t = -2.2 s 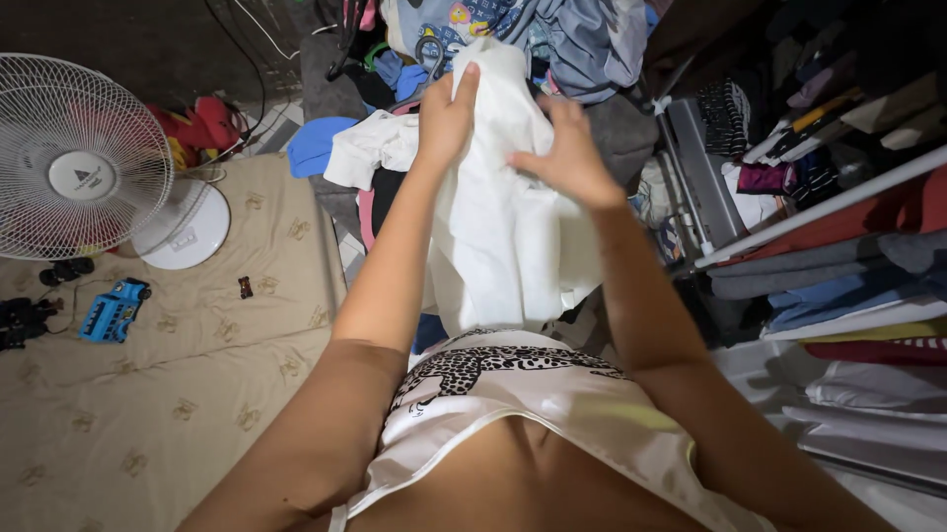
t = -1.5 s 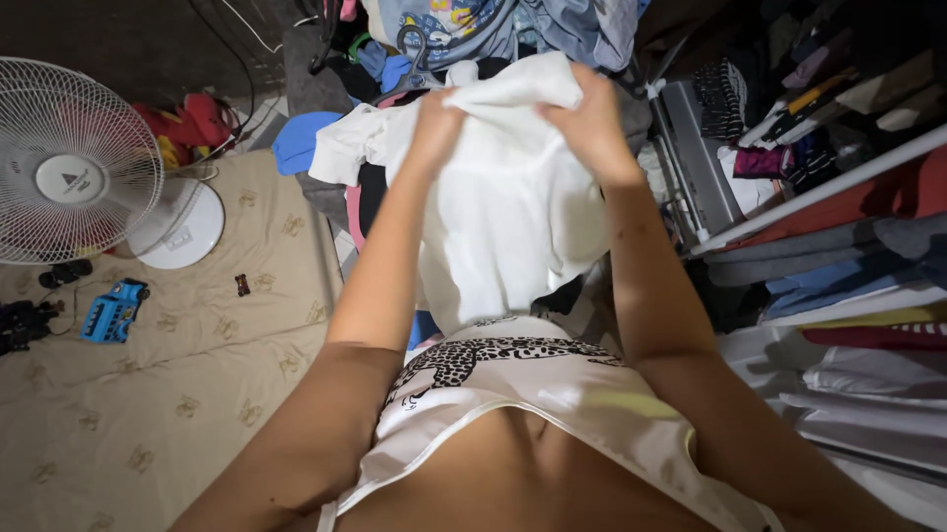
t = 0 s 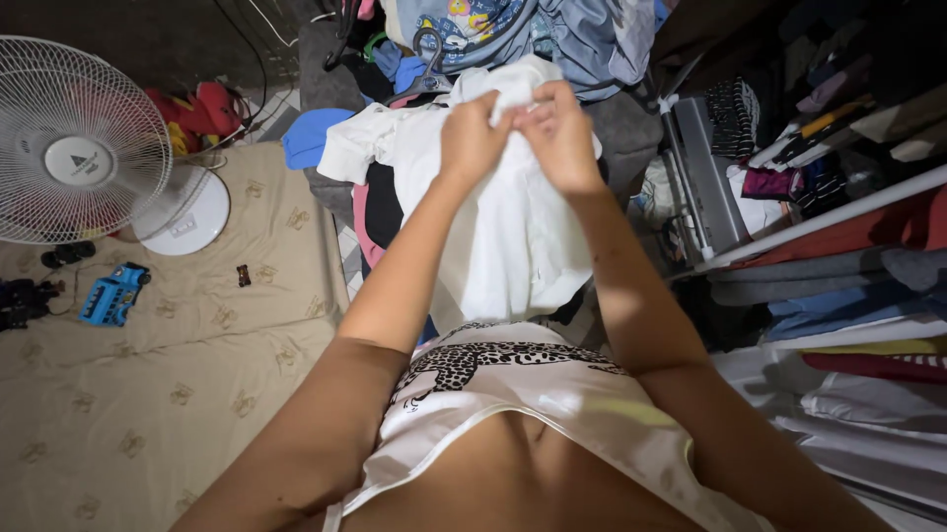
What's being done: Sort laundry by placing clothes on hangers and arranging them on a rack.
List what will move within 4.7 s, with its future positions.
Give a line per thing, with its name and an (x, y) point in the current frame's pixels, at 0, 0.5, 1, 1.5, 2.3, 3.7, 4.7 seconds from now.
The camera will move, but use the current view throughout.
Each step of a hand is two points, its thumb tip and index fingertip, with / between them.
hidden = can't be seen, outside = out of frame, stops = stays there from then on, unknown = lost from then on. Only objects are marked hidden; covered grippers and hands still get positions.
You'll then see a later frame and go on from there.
left hand: (518, 109)/(499, 113) (467, 80)/(467, 77) (485, 83)/(467, 85) (528, 89)/(515, 110) (483, 68)/(492, 85) (507, 105)/(472, 48) (483, 90)/(484, 105)
right hand: (520, 117)/(534, 101) (524, 131)/(523, 114) (543, 93)/(544, 98) (561, 73)/(561, 71) (514, 150)/(519, 138) (558, 83)/(545, 76) (523, 152)/(532, 140)

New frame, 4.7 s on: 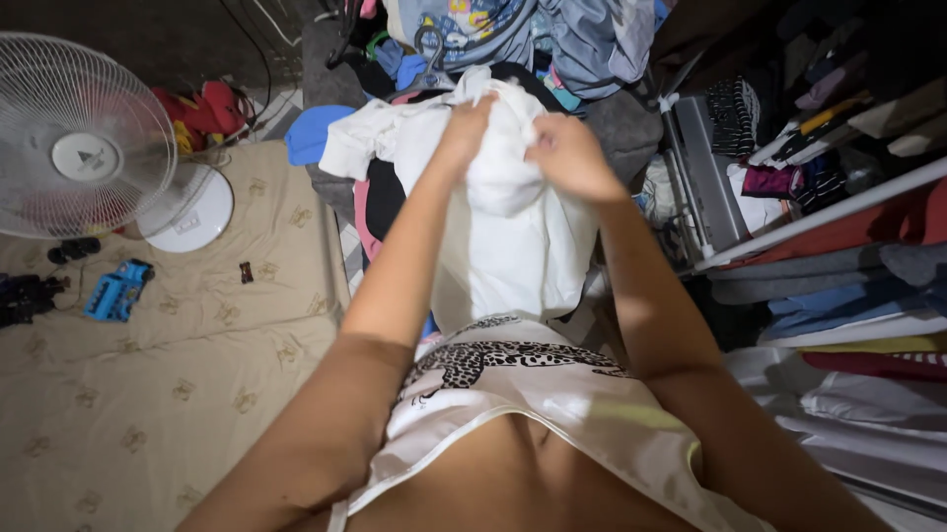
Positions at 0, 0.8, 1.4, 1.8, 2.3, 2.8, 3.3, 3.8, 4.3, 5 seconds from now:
left hand: (490, 94)/(491, 108) (509, 148)/(501, 122) (501, 157)/(497, 141) (513, 127)/(494, 128) (504, 89)/(502, 69) (491, 137)/(491, 110) (468, 144)/(483, 133) (481, 99)/(487, 107) (507, 110)/(521, 100) (483, 112)/(492, 105)
right hand: (529, 156)/(538, 144) (590, 112)/(586, 108) (571, 130)/(559, 107) (588, 94)/(544, 87) (531, 104)/(526, 96) (533, 138)/(538, 155) (576, 92)/(562, 91) (526, 141)/(544, 138) (522, 125)/(532, 125) (549, 113)/(549, 99)

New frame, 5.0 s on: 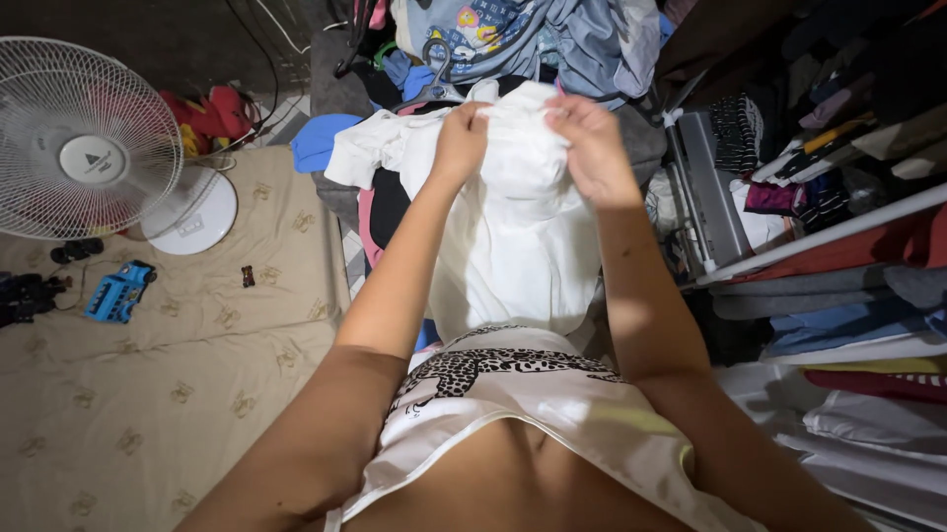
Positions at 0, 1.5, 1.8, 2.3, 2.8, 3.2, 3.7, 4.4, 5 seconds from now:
white long-sleeved shirt: (518, 207) (520, 205) (519, 211) (523, 209) (524, 207) (525, 212) (520, 206) (523, 207) (511, 189)
left hand: (483, 116)/(493, 109) (515, 128)/(510, 113) (535, 126)/(526, 115) (505, 73)/(492, 35) (528, 99)/(525, 99) (528, 97)/(550, 116) (470, 76)/(523, 84) (533, 111)/(508, 91) (431, 46)/(434, 49)
right hand: (549, 118)/(548, 104) (565, 131)/(568, 122) (553, 144)/(574, 134) (566, 94)/(567, 111) (539, 141)/(541, 112) (552, 152)/(552, 137) (554, 132)/(542, 118) (576, 101)/(549, 97) (579, 171)/(585, 150)

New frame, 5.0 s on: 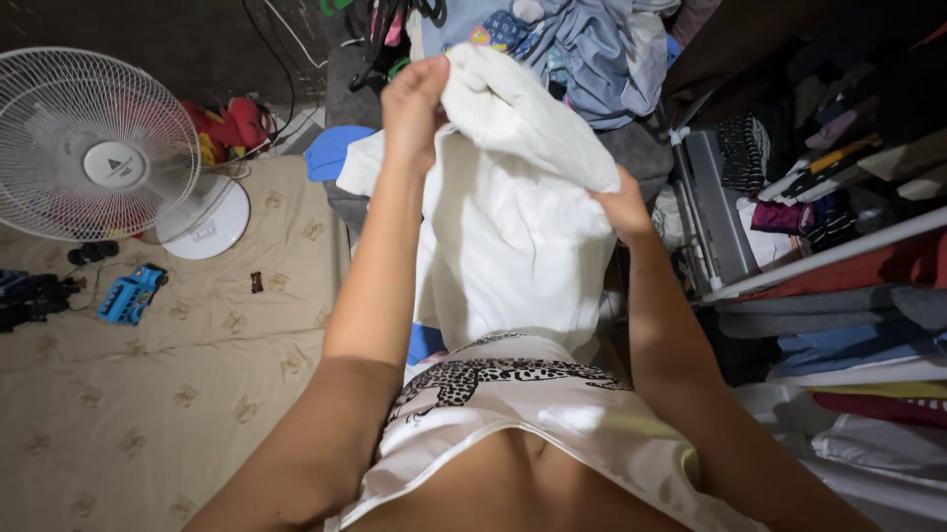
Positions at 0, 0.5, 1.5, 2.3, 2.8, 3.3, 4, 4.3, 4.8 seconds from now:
white long-sleeved shirt: (518, 199) (525, 217) (502, 181) (475, 210) (454, 211) (417, 215) (479, 226) stops
left hand: (444, 61)/(446, 63) (503, 103)/(510, 108) (373, 20)/outside (89, 102)/(66, 77) (440, 130)/(428, 143) (261, 142)/(271, 140) (452, 117)/(405, 70) (456, 71)/(433, 32) (441, 47)/(406, 3)
right hand: (586, 183)/(592, 163) (542, 126)/(540, 119) (525, 193)/(524, 151) (571, 206)/(594, 190) (418, 187)/(418, 151) (458, 209)/(462, 165) (467, 54)/(464, 51) (444, 51)/(440, 46) (461, 51)/(462, 34)

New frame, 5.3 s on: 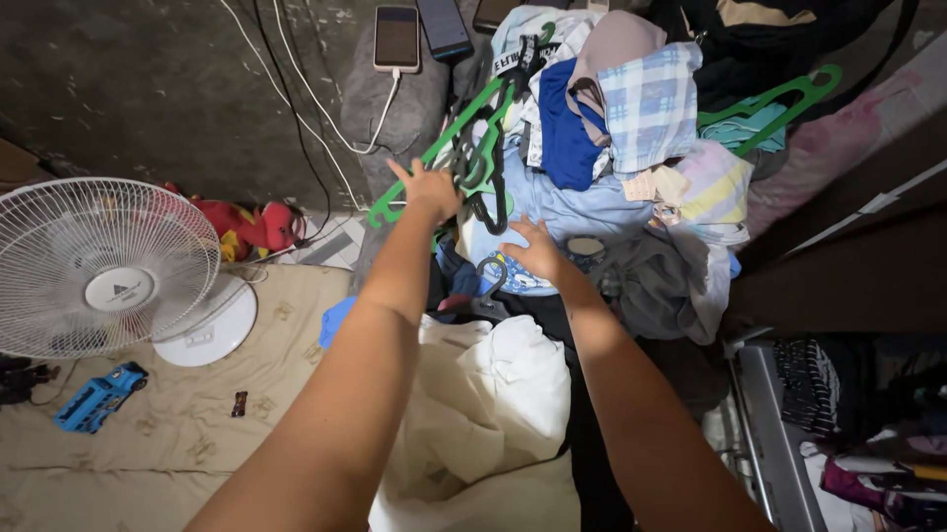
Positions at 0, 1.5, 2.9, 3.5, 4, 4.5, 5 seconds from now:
white long-sleeved shirt: (476, 421) (476, 421) (476, 421) (476, 421) (461, 428) outside outside
green plastic hanger: (447, 151) (452, 147) (392, 164) (408, 294) (562, 401) outside hidden
black plastic hanger: (490, 185) (489, 195) (510, 195) (483, 207) (529, 240) hidden hidden
thin black hanger: (465, 155) (461, 134) (443, 195) (367, 310) (256, 475) (256, 475) hidden
left hand: (456, 194)/(439, 174) (477, 174)/(456, 166) (395, 138)/(389, 150) (420, 243)/(429, 236) (442, 346)/(408, 293) outside unknown
right hand: (501, 251)/(510, 224) (526, 228)/(525, 211) (537, 264)/(541, 258) (479, 256)/(488, 236) (580, 331)/(581, 334) outside/(869, 495) unknown

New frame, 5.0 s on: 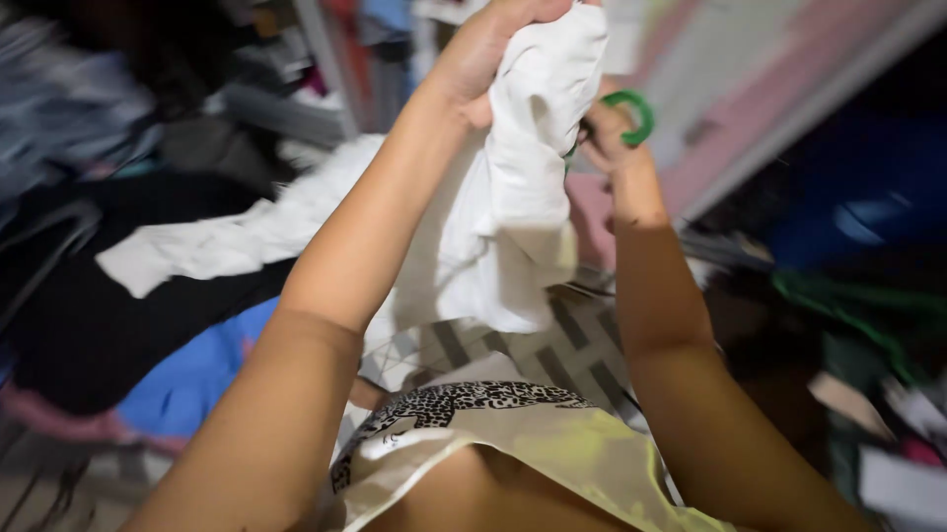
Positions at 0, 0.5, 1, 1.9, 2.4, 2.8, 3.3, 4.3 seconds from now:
white long-sleeved shirt: (496, 192) (619, 166) (648, 151) (673, 199) (686, 238) (663, 239) (639, 225) (639, 165)
green plastic hanger: (599, 111) (751, 103) (823, 146) (771, 233) (819, 100) (748, 73) (856, 118) (736, 168)
left hand: (556, 2)/(583, 13) outside outside (777, 59)/(800, 32) (671, 127)/(667, 172) (733, 110)/(768, 145) (758, 128)/(774, 135) (828, 78)/(795, 62)
right hand: (576, 94)/(556, 64) (714, 136)/(718, 144) (765, 140)/(788, 146) (738, 184)/(789, 201) (786, 120)/(809, 125) (754, 121)/(763, 131) outside/(875, 169) (744, 152)/(746, 146)

